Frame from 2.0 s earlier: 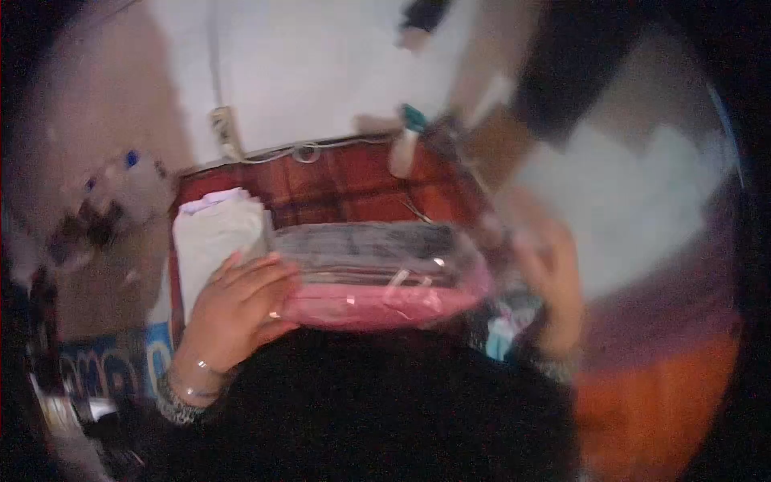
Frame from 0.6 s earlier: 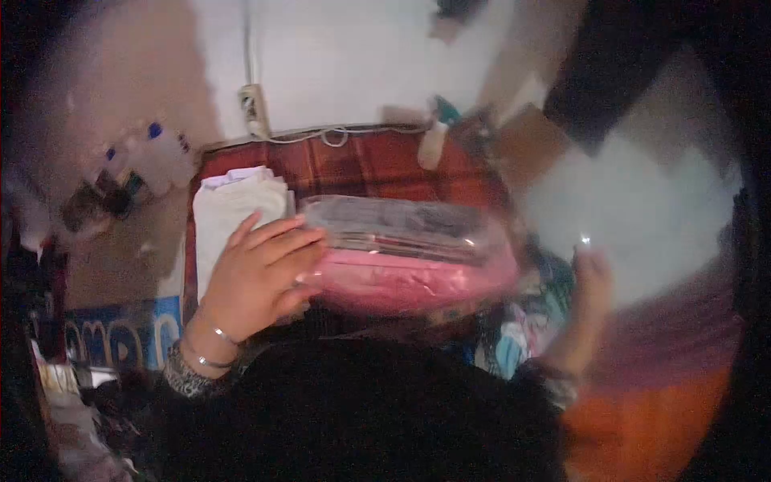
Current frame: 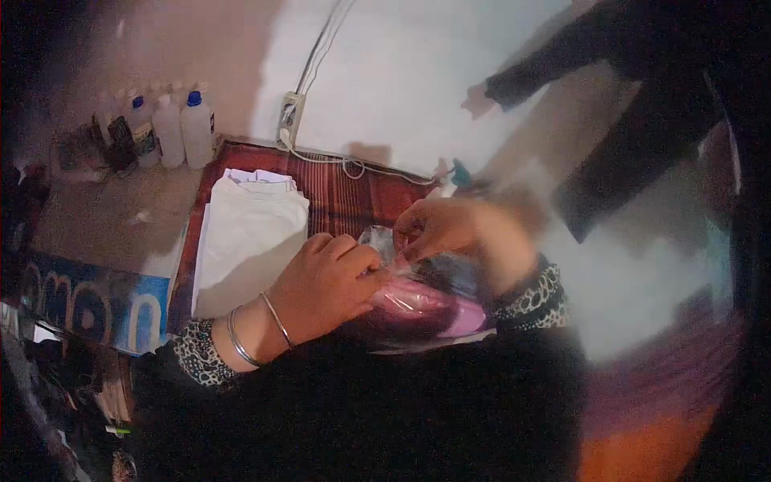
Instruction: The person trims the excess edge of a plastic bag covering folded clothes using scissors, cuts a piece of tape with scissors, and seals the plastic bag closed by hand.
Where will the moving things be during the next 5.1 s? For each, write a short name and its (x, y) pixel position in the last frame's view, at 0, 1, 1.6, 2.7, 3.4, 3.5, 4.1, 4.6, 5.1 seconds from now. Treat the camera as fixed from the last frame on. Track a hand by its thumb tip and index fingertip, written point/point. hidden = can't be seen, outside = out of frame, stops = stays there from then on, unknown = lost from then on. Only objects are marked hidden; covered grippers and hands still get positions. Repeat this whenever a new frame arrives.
clear plastic bag of folded clothes: (410, 293) (416, 286) (411, 290) (529, 318) (557, 337) (553, 335) (480, 350) (528, 351) (528, 351)
left hand: (369, 305)/(386, 279) (366, 307)/(381, 281) (357, 308)/(379, 278) (477, 358)/(503, 328) (474, 335)/(498, 314) (472, 337)/(495, 311) (387, 338)/(393, 316) (410, 373)/(429, 374) (457, 363)/(478, 368)
right hand: (405, 267)/(407, 258) (387, 258)/(406, 229) (397, 243)/(410, 230) (473, 369)/(476, 362) (487, 354)/(483, 350) (483, 358)/(483, 355) (538, 354)/(531, 347) (495, 389)/(486, 359) (516, 384)/(492, 360)

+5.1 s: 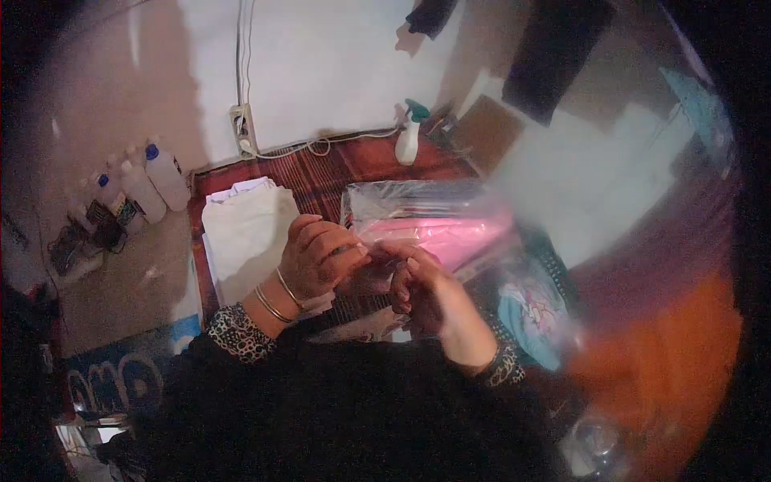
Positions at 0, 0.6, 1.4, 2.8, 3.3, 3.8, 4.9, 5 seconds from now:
clear plastic bag of folded clothes: (424, 231) (424, 231) (424, 231) (420, 217) (420, 217) (426, 214) (434, 288) (436, 268)
left hand: (361, 261)/(362, 253) (358, 254)/(348, 236) (357, 255)/(353, 231) (358, 245)/(361, 224) (356, 241)/(367, 228) (359, 241)/(370, 221) (378, 270)/(379, 266) (369, 253)/(376, 254)
right hand: (410, 263)/(384, 247) (384, 250)/(362, 225) (396, 267)/(374, 247) (394, 251)/(384, 237) (395, 265)/(394, 220) (392, 276)/(383, 236) (466, 237)/(444, 254) (469, 220)/(442, 228)

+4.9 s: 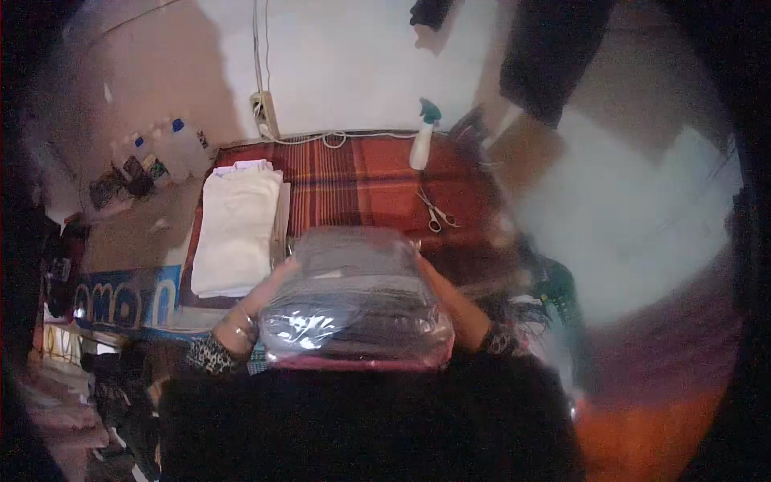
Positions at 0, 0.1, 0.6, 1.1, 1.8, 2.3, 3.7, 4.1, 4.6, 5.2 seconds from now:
clear plastic bag of folded clothes: (355, 301) (360, 281) (354, 205) (348, 211) (337, 195) (339, 187) (378, 187) (378, 189) (349, 185) (347, 180)
left hand: (294, 265)/(312, 262) (293, 247)/(313, 250) (297, 240)/(287, 184) (292, 240)/(297, 190) (243, 158)/(268, 147) (411, 213)/(416, 166) (402, 207)/(418, 165) (396, 206)/(419, 162) (402, 203)/(414, 162) (392, 192)/(409, 144)
right hand: (419, 258)/(397, 270) (420, 239)/(397, 242) (400, 230)/(443, 168) (385, 251)/(434, 199) (451, 171)/(430, 159) (441, 188)/(436, 174) (511, 294)/(521, 293) (504, 299)/(508, 293) (508, 291)/(510, 286) (554, 241)/(556, 242)

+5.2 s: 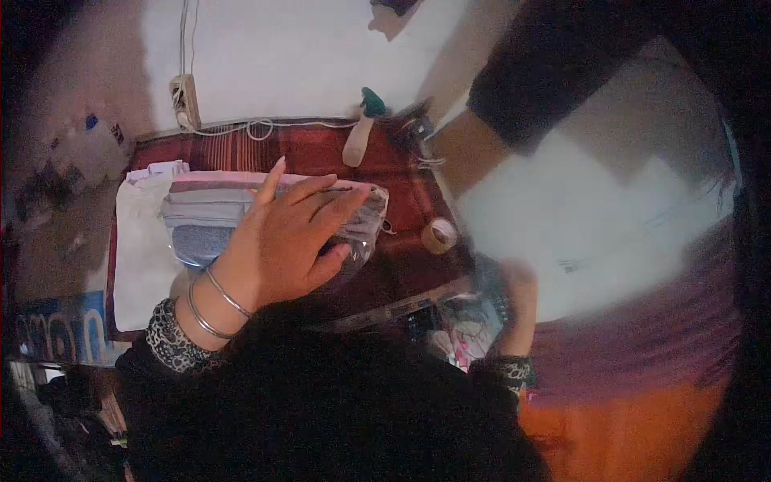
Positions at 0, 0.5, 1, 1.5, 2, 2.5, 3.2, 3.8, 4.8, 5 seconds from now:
clear plastic bag of folded clothes: (275, 227) (263, 227) (260, 217) (266, 222) (269, 223) (272, 224) (277, 242) stops
roll of clear packing tape: (438, 235) (438, 235) (438, 235) (438, 235) (438, 235) (438, 235) (438, 235) (443, 236) (433, 299) (428, 295)
left hand: (332, 249)/(357, 190) (323, 239)/(354, 168) (325, 237)/(349, 164) (325, 238)/(349, 165) (320, 238)/(346, 164) (337, 277)/(347, 231) (300, 325)/(302, 289) (407, 342)/(414, 324) (415, 334)/(429, 294) (412, 333)/(424, 296)
right hand: (498, 265)/(500, 265) (357, 258)/(357, 244) (358, 210)/(355, 195) (353, 225)/(347, 188) (348, 211)/(356, 168) (348, 188)/(347, 182) (451, 196)/(452, 179) (439, 245)/(448, 232) (471, 318)/(456, 276) (452, 337)/(450, 291)

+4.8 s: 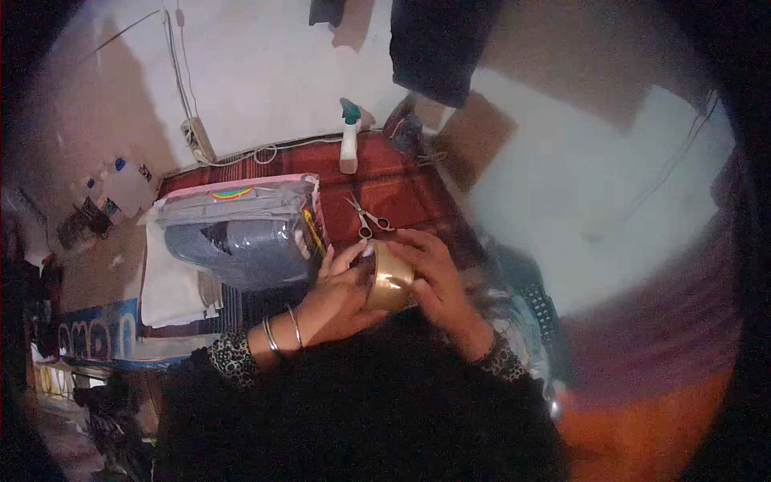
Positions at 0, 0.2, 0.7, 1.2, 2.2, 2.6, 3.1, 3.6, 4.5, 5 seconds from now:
roll of clear packing tape: (389, 275) (383, 271) (384, 269) (379, 272) (378, 273) (375, 277) (380, 289) (364, 311) (380, 315) (377, 294)
left hand: (378, 315)/(387, 271) (374, 314)/(382, 273) (380, 310)/(381, 270) (386, 306)/(389, 275) (380, 305)/(375, 289) (377, 315)/(379, 288) (383, 319)/(380, 297) (369, 289)/(365, 279) (385, 291)/(389, 273) (365, 259)/(382, 256)
right hand: (408, 285)/(394, 242) (394, 309)/(388, 258) (391, 293)/(387, 266) (392, 276)/(397, 261) (391, 266)/(395, 260) (389, 272)/(386, 259) (392, 268)/(393, 264) (376, 285)/(376, 266) (386, 289)/(391, 276) (388, 261)/(400, 248)

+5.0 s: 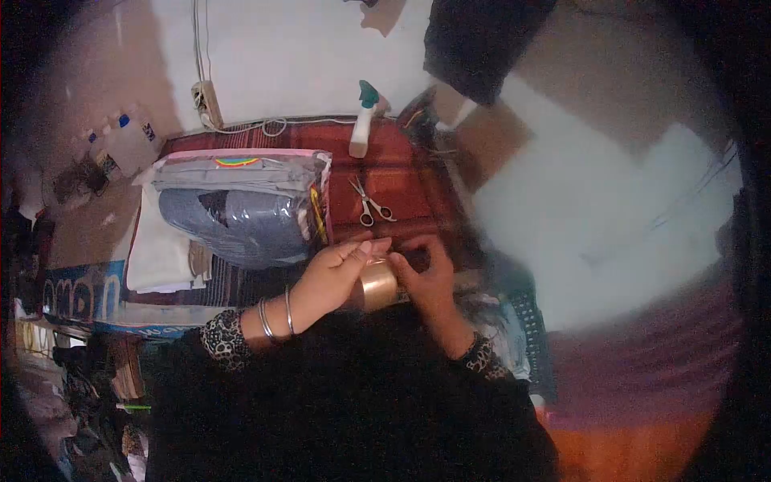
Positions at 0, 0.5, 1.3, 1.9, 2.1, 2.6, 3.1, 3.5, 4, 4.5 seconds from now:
roll of clear packing tape: (377, 286) (386, 275) (402, 263) (410, 265) (405, 268) (388, 267) (402, 272) (418, 295) (406, 309) (388, 301)
scissors: (371, 205) (371, 205) (371, 205) (371, 205) (371, 205) (369, 200) (456, 253) (520, 302) (477, 300) (485, 300)
left hand: (371, 248)/(387, 248) (364, 214)/(393, 218) (298, 188)/(390, 201) (319, 197)/(410, 211) (338, 207)/(415, 220) (344, 210)/(406, 229) (355, 191)/(430, 245) (385, 177)/(455, 265) (377, 195)/(447, 288) (350, 183)/(445, 260)
right hand: (393, 254)/(406, 242) (381, 287)/(381, 281) (393, 280)/(394, 271) (401, 257)/(395, 255) (387, 210)/(391, 214) (366, 218)/(388, 209) (471, 279)/(476, 259) (542, 342)/(559, 300) (511, 331)/(524, 287) (517, 333)/(532, 292)

